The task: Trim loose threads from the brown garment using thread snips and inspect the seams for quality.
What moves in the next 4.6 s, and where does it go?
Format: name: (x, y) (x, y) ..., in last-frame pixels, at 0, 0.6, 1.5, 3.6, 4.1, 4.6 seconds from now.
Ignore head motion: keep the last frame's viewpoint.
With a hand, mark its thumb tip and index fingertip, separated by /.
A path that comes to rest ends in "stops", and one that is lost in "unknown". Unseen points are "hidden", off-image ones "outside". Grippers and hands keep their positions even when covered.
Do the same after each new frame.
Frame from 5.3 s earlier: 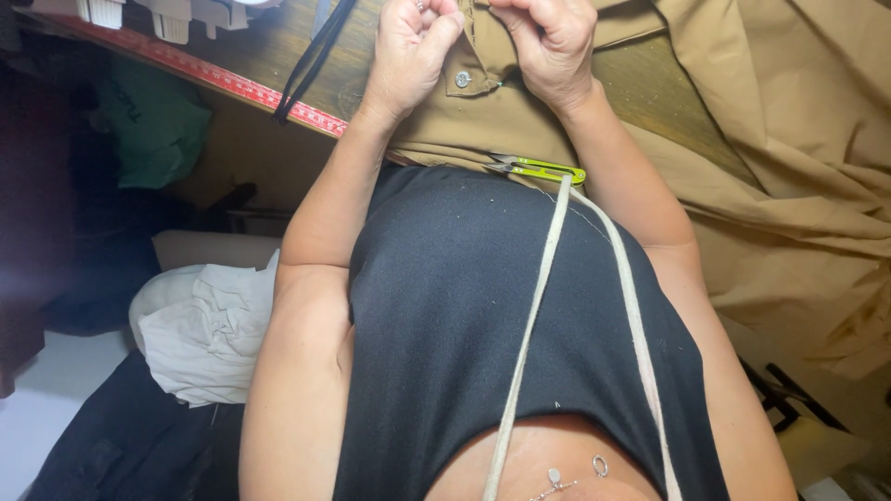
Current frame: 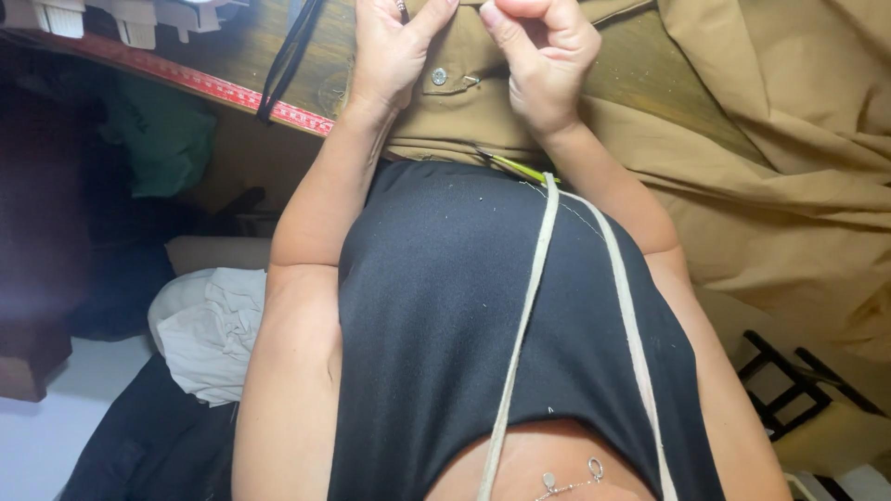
right hand: (491, 9)/(504, 6) (483, 2)/(493, 1) outside outside/(514, 13) unknown

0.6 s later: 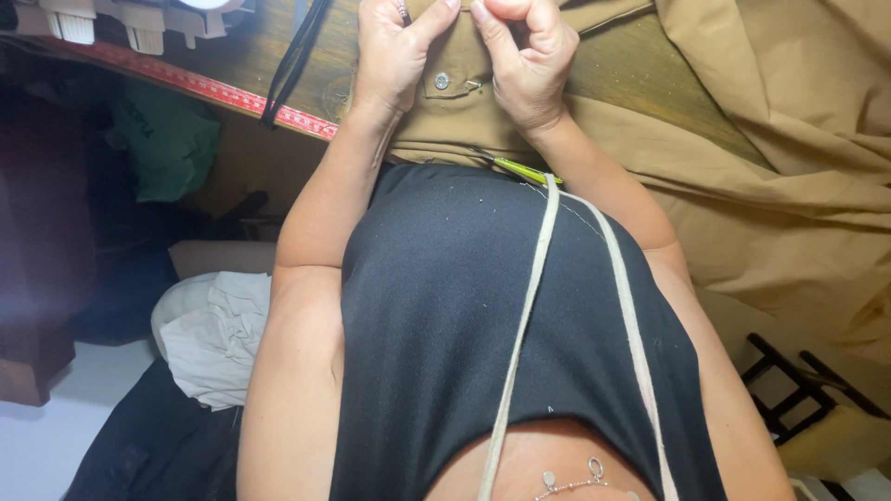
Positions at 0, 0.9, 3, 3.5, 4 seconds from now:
right hand: (482, 9)/(492, 8) outside outside/(512, 19) unknown

